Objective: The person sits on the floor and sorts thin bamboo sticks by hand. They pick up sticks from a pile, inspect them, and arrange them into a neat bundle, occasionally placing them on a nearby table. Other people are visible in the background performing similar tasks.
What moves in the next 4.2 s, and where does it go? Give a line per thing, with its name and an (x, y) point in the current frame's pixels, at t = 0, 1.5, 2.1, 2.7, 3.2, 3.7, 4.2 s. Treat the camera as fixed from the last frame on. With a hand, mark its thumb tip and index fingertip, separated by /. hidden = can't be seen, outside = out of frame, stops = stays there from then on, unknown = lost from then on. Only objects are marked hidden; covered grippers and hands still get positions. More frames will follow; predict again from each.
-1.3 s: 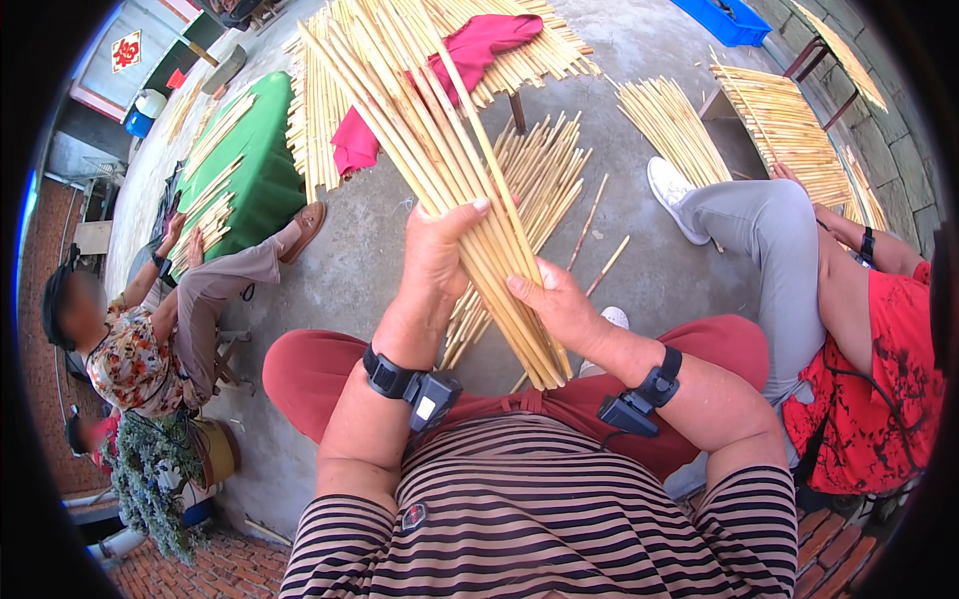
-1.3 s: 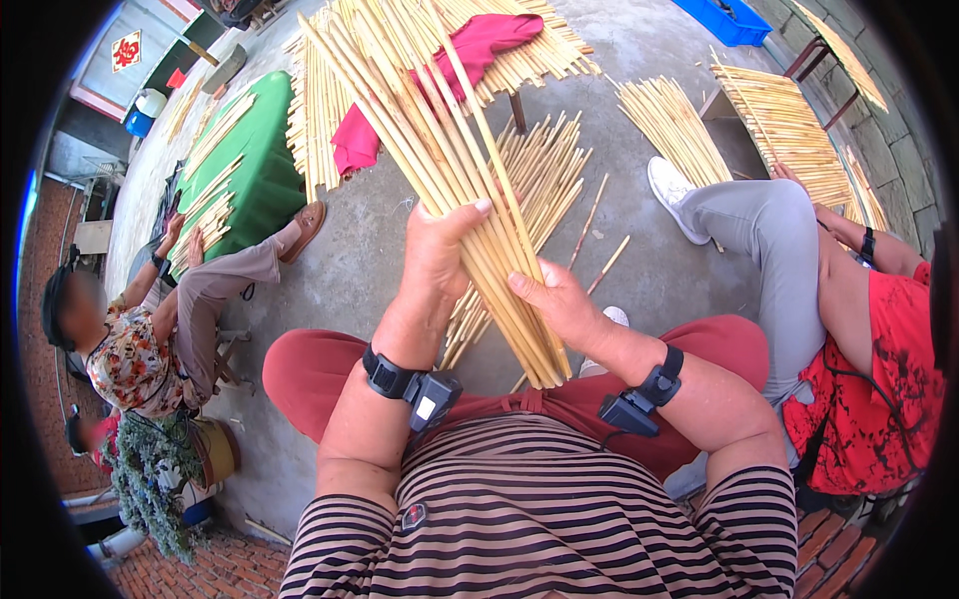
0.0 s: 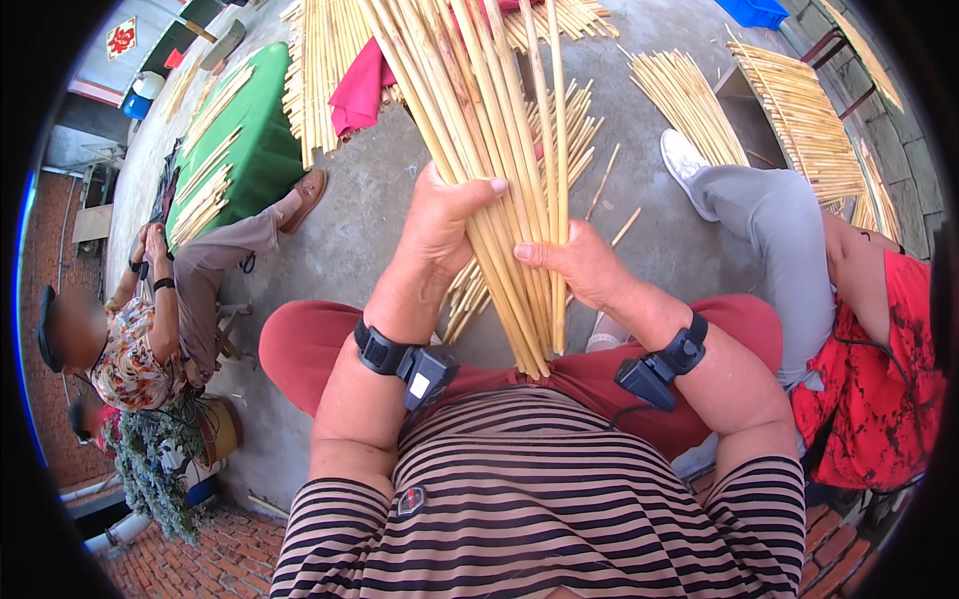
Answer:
bundle of bamboo sticks: (491, 157) (502, 170) (494, 145) (546, 101) (522, 110) (495, 138) (680, 138)
thin bamboo stick: hidden hidden hidden (282, 245) (182, 234) (331, 174) (596, 140)
left hand: (507, 184)/(507, 132) (515, 181)/(509, 119) (520, 183)/(483, 130) (255, 302)/(252, 286) (211, 250)/(211, 229) (393, 269)/(392, 249) (511, 256)/(523, 267)
right hand: (519, 247)/(508, 225) (509, 275)/(498, 238) (494, 295)/(489, 265) (521, 250)/(521, 217) (511, 257)/(510, 228) (501, 268)/(504, 245) (623, 178)/(625, 167)

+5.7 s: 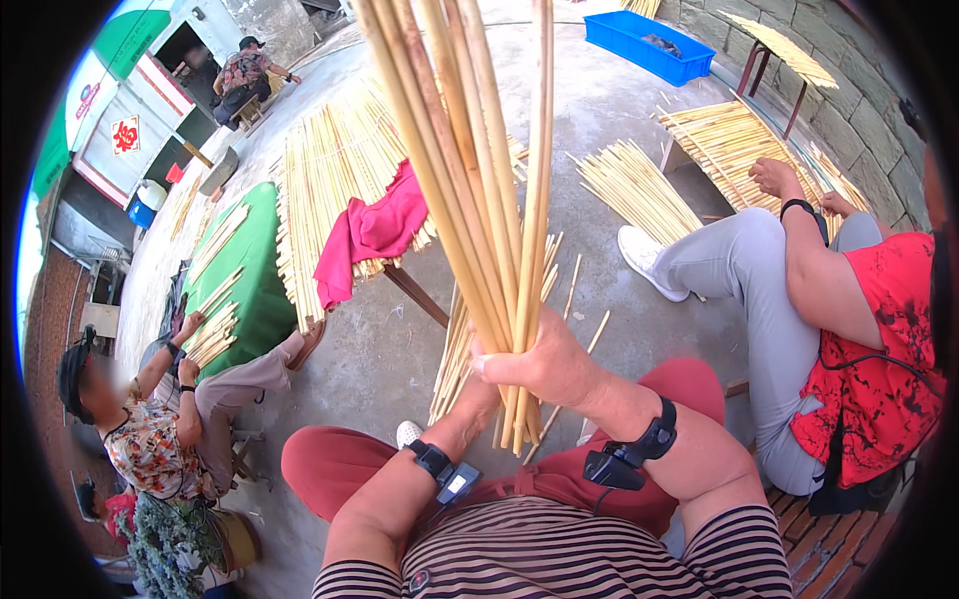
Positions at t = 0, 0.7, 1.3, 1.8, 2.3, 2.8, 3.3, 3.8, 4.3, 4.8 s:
bundle of bamboo sticks: (482, 210) (614, 170) (570, 157) (547, 170) (610, 276) (603, 276) (621, 274) (602, 273) (595, 284) (613, 264)
thin bamboo stick: hidden (529, 331) (259, 284) (281, 274) (451, 334) (551, 353) (537, 372) stops
thin bamboo stick: hidden hidden hidden hidden hidden hidden hidden (501, 350) (510, 293) (532, 258)
left hand: (515, 378)/(517, 356) (508, 384)/(519, 382) (279, 302)/(271, 281) (298, 299)/(293, 277) (433, 384)/(433, 351) (511, 408)/(508, 391) (489, 354)/(483, 350) (499, 362)/(498, 364) (482, 362)/(493, 359) (496, 364)/(508, 357)
right hand: (482, 364)/(474, 324) (576, 257)/(572, 226) (537, 276)/(535, 241) (514, 280)/(512, 251) (589, 252)/(594, 206) (589, 286)/(592, 236) (613, 301)/(621, 255) (582, 288)/(586, 260) (554, 337)/(558, 325) (557, 331)/(562, 315)

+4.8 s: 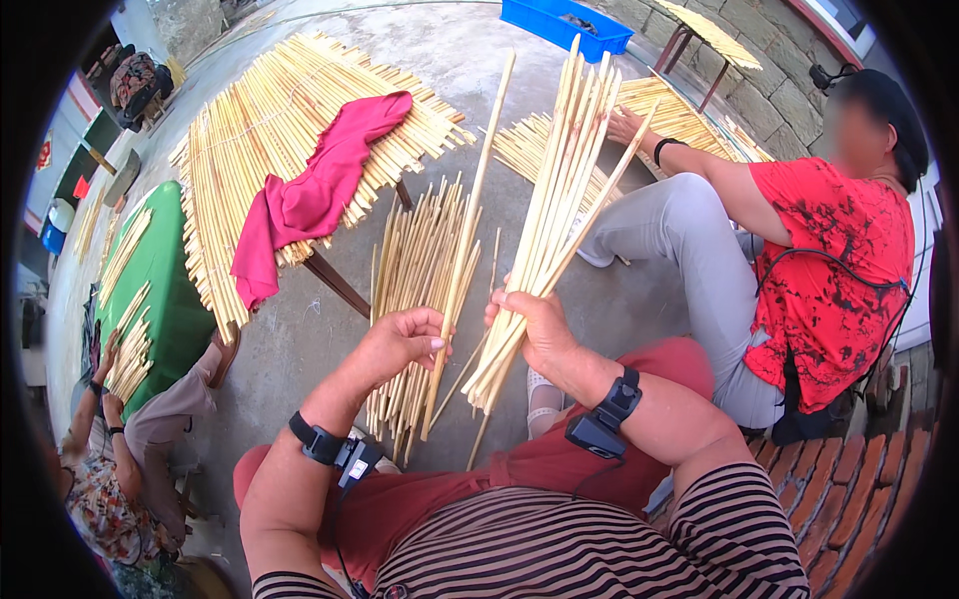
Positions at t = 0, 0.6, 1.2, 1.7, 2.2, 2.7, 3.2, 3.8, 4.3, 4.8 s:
bundle of bamboo sticks: (554, 225) (501, 282) (583, 248) (577, 232) (579, 241) (559, 241) (576, 254) (577, 238) (587, 237) (623, 197)
thin bamboo stick: (469, 225) (468, 278) hidden hidden hidden hidden hidden hidden hidden hidden
thin bamboo stick: hidden hidden hidden hidden (381, 310) (387, 308) (418, 280) (483, 272) (500, 255) (523, 210)
left hand: (443, 341)/(454, 332) (470, 265)/(468, 249) (359, 361)/(359, 356) (375, 393)/(369, 393) (342, 371)/(332, 362) (353, 343)/(349, 327) (385, 322)/(387, 321) (473, 304)/(479, 312) (483, 312)/(492, 317) (450, 322)/(461, 321)
right hand: (504, 297)/(505, 282) (474, 330)/(462, 305) (569, 246)/(566, 202) (562, 222)/(566, 191) (569, 244)/(555, 220) (552, 256)/(539, 237) (548, 272)/(541, 245) (545, 254)/(535, 230) (558, 268)/(553, 244) (578, 285)/(577, 261)

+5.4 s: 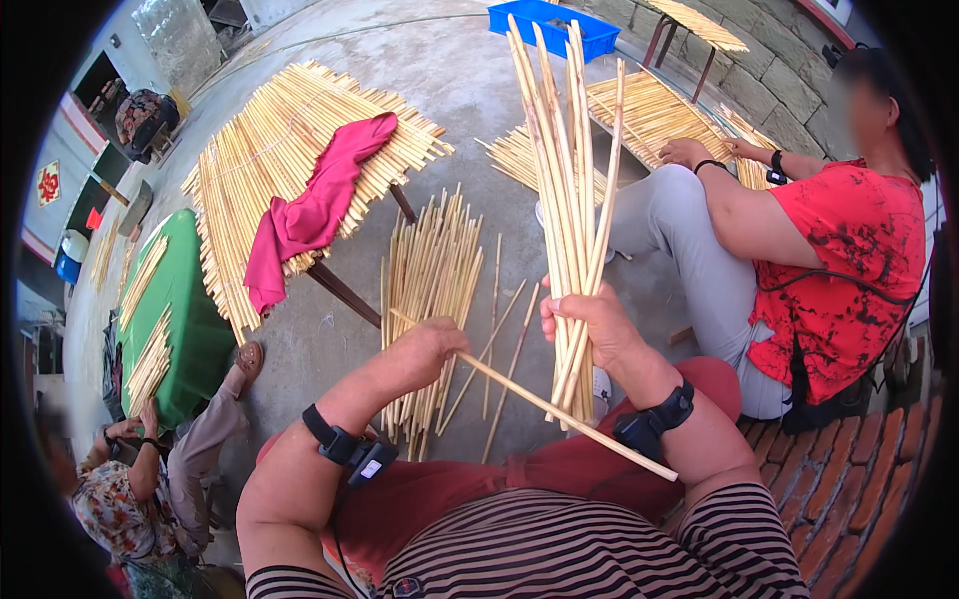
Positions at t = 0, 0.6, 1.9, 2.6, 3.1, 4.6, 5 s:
bundle of bamboo sticks: (572, 225) (538, 320) (519, 282) (535, 273) (528, 273) (538, 254) (523, 237)
thin bamboo stick: (517, 389) (490, 301) hidden hidden hidden hidden hidden
left hand: (447, 347)/(463, 346) (467, 257)/(469, 259) (442, 371)/(437, 365) (445, 370)/(433, 361) (436, 371)/(426, 371) (466, 313)/(475, 301) (474, 294)/(478, 295)
right hand: (555, 303)/(547, 285) (533, 367)/(520, 356) (494, 331)/(488, 336) (516, 327)/(508, 336) (518, 334)/(510, 340) (510, 296)/(502, 301) (500, 310)/(494, 300)

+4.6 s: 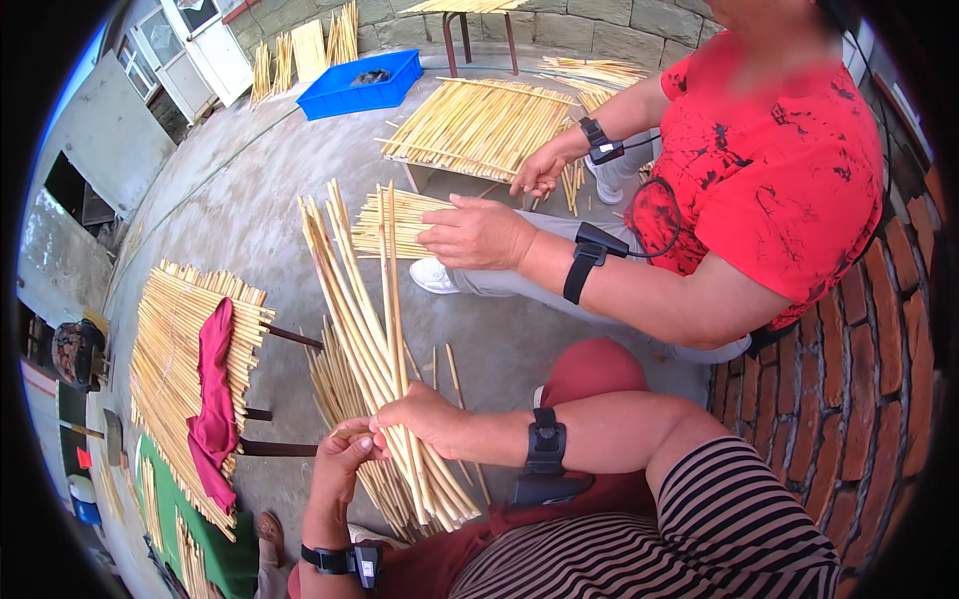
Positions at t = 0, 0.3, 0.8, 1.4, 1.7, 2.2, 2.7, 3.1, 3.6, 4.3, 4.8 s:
bundle of bamboo sticks: (382, 367) (367, 354) (340, 361) (360, 415) (367, 460) (400, 440) (416, 437) (422, 418) (406, 401) (374, 358) (361, 366)
thin bamboo stick: hidden (358, 425) (359, 455) (325, 459) (348, 465) (391, 463) hidden hidden hidden hidden hidden
left hand: (367, 438)/(372, 421) (355, 427)/(362, 422) (287, 413)/(298, 402) (212, 425)/(220, 405) (187, 430)/(196, 413) (322, 418)/(332, 389) (388, 399)/(394, 367) (397, 382)/(391, 366) (375, 415)/(358, 406) (413, 469)/(396, 468) (393, 472)/(407, 464)
right hand: (377, 419)/(375, 424) (382, 430)/(375, 422) (384, 427)/(374, 409) (427, 471)/(409, 457) (440, 494)/(416, 478) (432, 481)/(410, 461) (431, 472)/(404, 452) (428, 460)/(417, 445) (404, 436)/(398, 427) (370, 396)/(368, 392) (356, 391)/(357, 390)

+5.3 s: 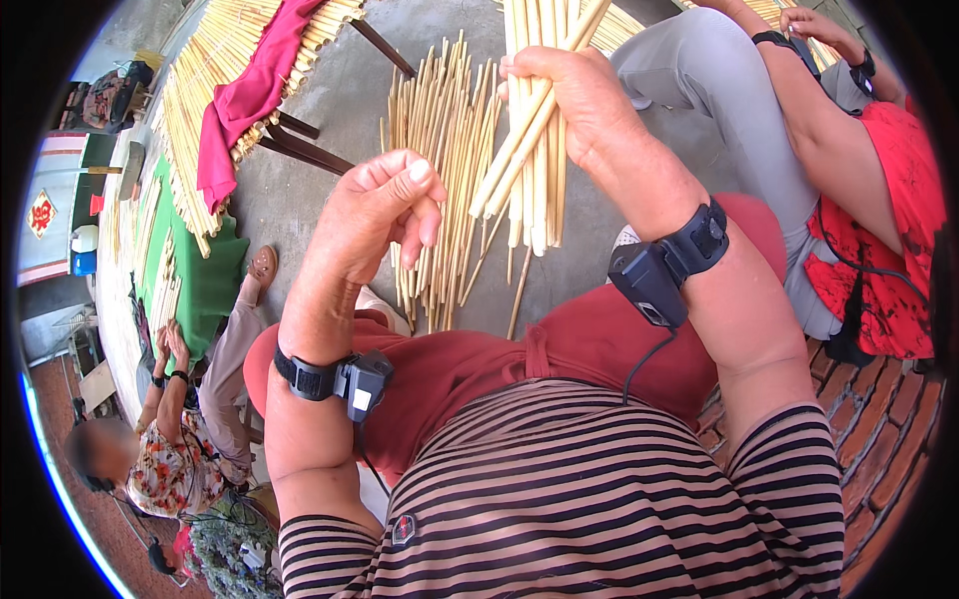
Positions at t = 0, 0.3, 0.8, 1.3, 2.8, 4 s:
bundle of bamboo sticks: (539, 67) (605, 92) (624, 120) (589, 107) (578, 105) (473, 130)
pair of bamboo sticks: hidden hidden hidden hidden (480, 180) (365, 253)
left hand: (426, 163)/(438, 190) (397, 178)/(399, 184) (451, 279)/(448, 279) (451, 283)/(447, 284) (466, 230)/(457, 229) (369, 262)/(370, 264)
right hand: (510, 63)/(504, 62) (571, 62)/(561, 61) (607, 84)/(588, 84) (571, 93)/(563, 103) (563, 125)/(551, 120) (490, 208)/(474, 169)

